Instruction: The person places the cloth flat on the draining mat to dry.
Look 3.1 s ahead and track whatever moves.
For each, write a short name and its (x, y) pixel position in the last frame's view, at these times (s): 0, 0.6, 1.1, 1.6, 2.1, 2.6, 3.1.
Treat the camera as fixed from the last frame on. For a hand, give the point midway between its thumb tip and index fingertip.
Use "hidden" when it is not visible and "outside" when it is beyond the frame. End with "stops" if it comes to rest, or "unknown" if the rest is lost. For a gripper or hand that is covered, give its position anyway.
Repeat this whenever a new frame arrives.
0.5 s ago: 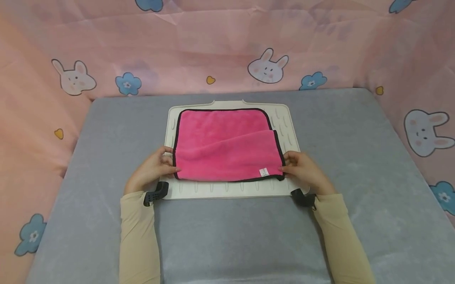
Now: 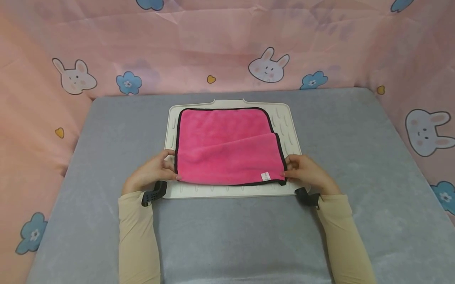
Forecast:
left hand: (186, 165) (185, 177) (186, 180) (184, 164) (186, 137) (189, 125) (188, 125)
right hand: (288, 172) (289, 175) (292, 178) (294, 169) (296, 143) (275, 116) (273, 115)

